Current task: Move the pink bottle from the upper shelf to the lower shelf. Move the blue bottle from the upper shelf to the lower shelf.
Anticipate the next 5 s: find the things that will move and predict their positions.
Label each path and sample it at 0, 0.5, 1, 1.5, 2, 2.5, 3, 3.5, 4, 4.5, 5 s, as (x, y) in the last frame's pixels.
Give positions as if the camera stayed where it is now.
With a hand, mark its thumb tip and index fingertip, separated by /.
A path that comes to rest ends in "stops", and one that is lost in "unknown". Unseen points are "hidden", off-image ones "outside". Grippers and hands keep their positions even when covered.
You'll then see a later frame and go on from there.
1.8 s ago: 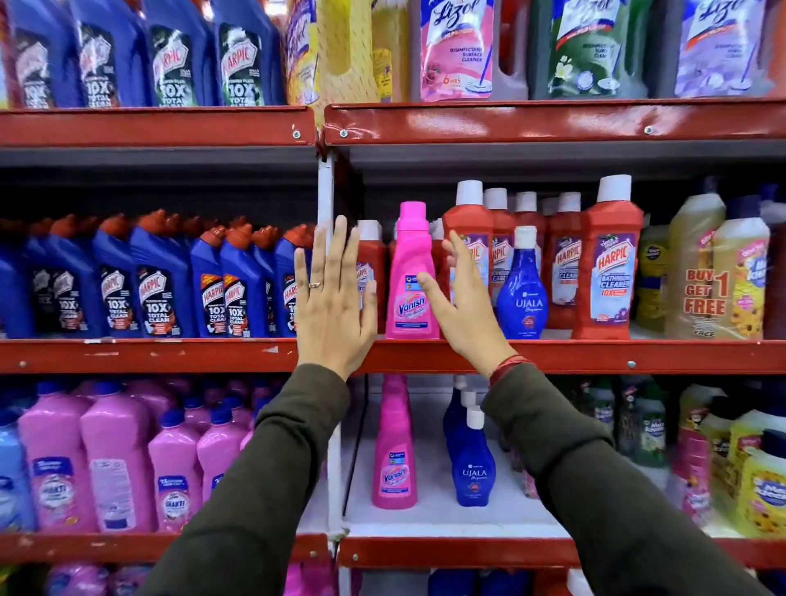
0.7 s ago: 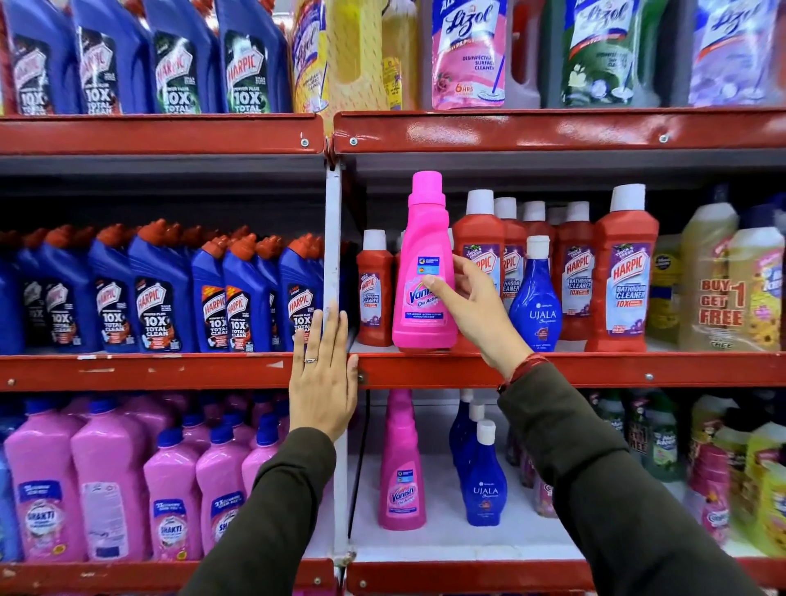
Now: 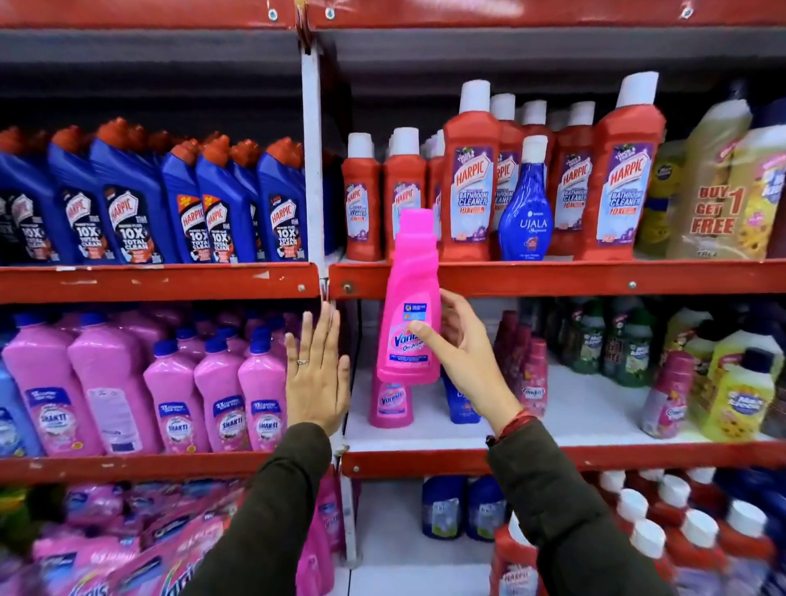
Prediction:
pink Vanish bottle: (411, 302) (395, 378) (388, 390) (389, 390) (404, 392) stops
blue Ujala bottle: (527, 206) (527, 206) (527, 206) (527, 206) (527, 206) (527, 206) (529, 207) (529, 207) (545, 187) (515, 322) (480, 389)
left hand: (339, 354)/(327, 312) (351, 424)/(324, 388) (350, 431)/(328, 397) (349, 430)/(329, 395) (350, 434)/(327, 396) (409, 346)/(386, 303) (445, 263)/(426, 221) (443, 264)/(429, 221) (443, 265)/(427, 224) (431, 345)/(415, 299) (417, 427)/(398, 386)
right hand: (414, 326)/(427, 296) (397, 402)/(411, 374) (391, 413)/(403, 385) (395, 413)/(405, 387) (407, 404)/(420, 381) (513, 330)/(544, 293) (544, 222)/(556, 193) (542, 221)/(544, 194) (564, 197)/(565, 169) (534, 340)/(532, 300) (493, 405)/(493, 374)

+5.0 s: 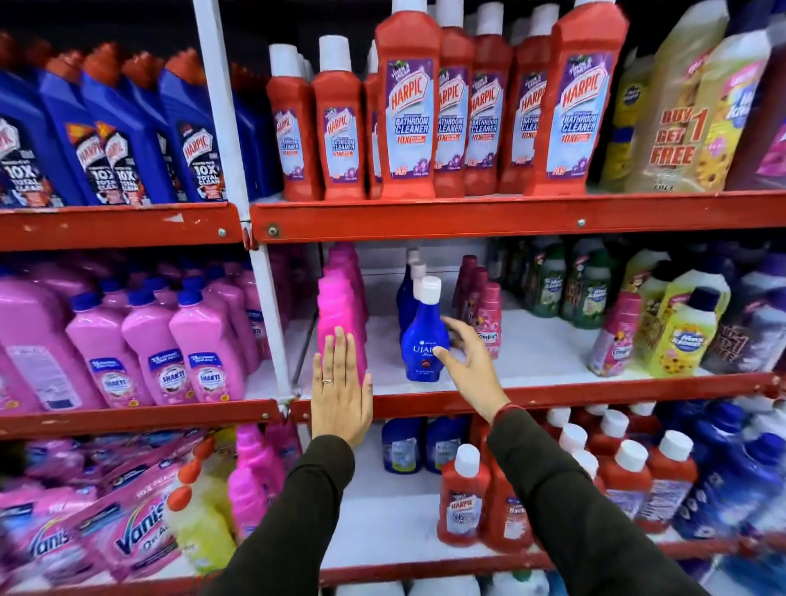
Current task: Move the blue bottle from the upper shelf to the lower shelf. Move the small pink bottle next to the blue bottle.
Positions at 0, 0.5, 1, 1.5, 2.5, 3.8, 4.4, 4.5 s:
small pink Comfort bottle: (615, 334) (615, 334) (615, 334) (615, 334) (614, 332) (497, 344) stops
left hand: (362, 374)/(342, 335) (362, 380)/(339, 346) (362, 383)/(339, 346) (385, 386)/(366, 347) (442, 367)/(423, 331) (442, 368)/(422, 332) (501, 369)/(479, 336) (505, 365)/(482, 340)
right hand: (438, 350)/(439, 320) (435, 358)/(435, 331) (434, 360)/(436, 332) (437, 359)/(435, 331) (602, 333)/(620, 329) (480, 341)/(506, 328) (532, 343)/(511, 344) (531, 343)/(509, 344)

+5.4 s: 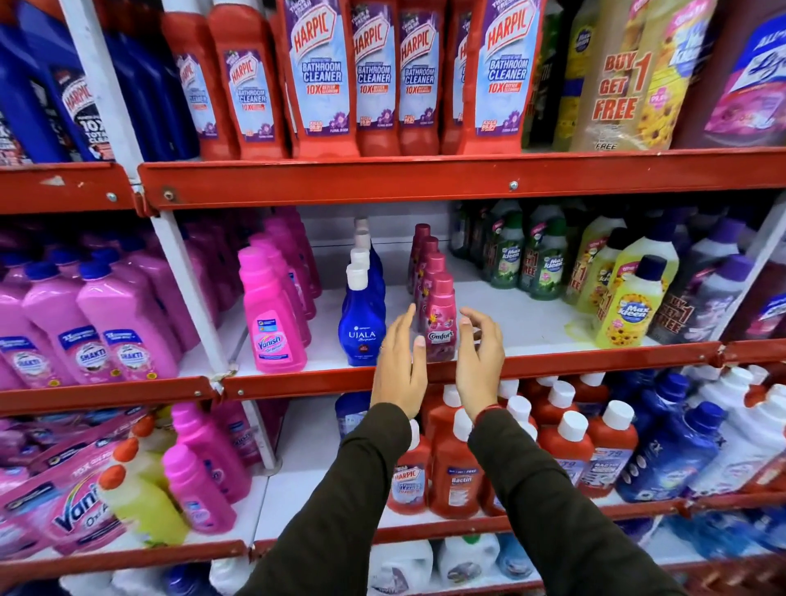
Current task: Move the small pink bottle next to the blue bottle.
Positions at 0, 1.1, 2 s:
left hand: (420, 334)/(410, 305) (350, 330)/(341, 314) (248, 325)/(252, 322)
right hand: (466, 322)/(462, 313) (380, 326)/(370, 320) (295, 336)/(284, 335)

